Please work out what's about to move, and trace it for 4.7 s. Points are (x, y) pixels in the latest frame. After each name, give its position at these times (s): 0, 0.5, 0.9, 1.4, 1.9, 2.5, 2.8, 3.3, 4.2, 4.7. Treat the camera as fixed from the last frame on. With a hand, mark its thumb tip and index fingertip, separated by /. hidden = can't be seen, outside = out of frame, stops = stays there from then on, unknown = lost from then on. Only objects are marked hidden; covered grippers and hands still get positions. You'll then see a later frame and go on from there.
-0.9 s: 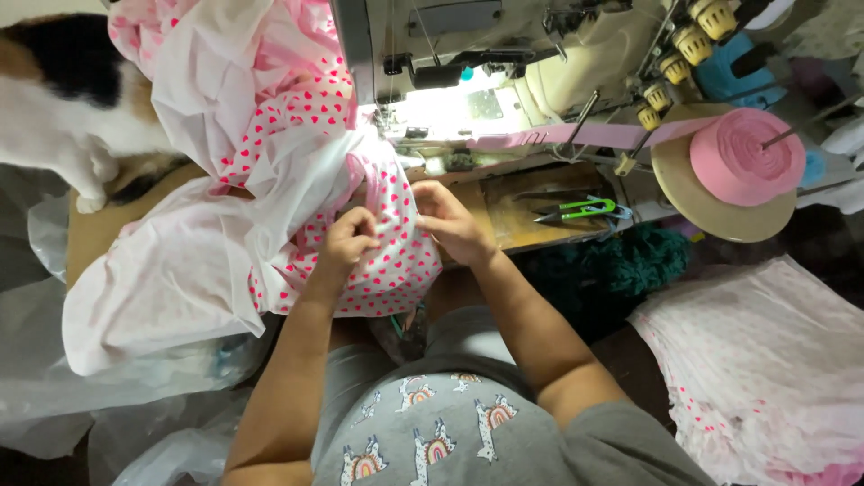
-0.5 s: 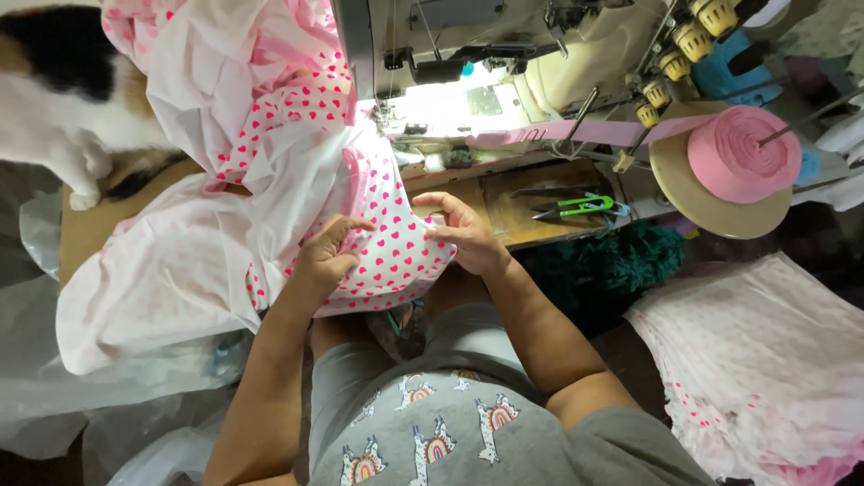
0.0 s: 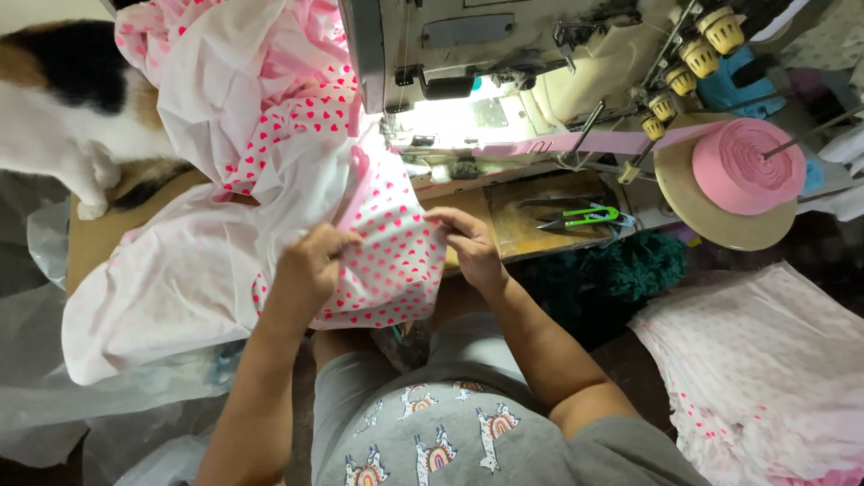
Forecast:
white garment with pink hearts: (365, 229) (330, 159) (304, 152) (304, 152) (304, 152) (304, 152) (304, 152) (304, 152) hidden hidden
white garment with pink hearts: (165, 281) (165, 281) (172, 282) (178, 280) (175, 310) (369, 258) (367, 245) (366, 221) (349, 212) (333, 174)
left hand: (327, 261)/(363, 242) (305, 122)/(317, 107) (238, 259)/(238, 261) (259, 322)/(240, 318) (99, 311)/(81, 313) (391, 200)/(399, 170) (393, 170)/(386, 134) (339, 203)/(309, 163) (366, 282)/(390, 245) (333, 176)/(346, 161)
right hand: (446, 239)/(426, 214) (400, 182)/(392, 166) (322, 260)/(308, 251) (263, 259)/(249, 250) (274, 287)/(253, 269) (440, 245)/(435, 243) (442, 221)/(438, 217) (450, 257)/(450, 263) (444, 250)/(440, 216) (418, 185)/(404, 171)

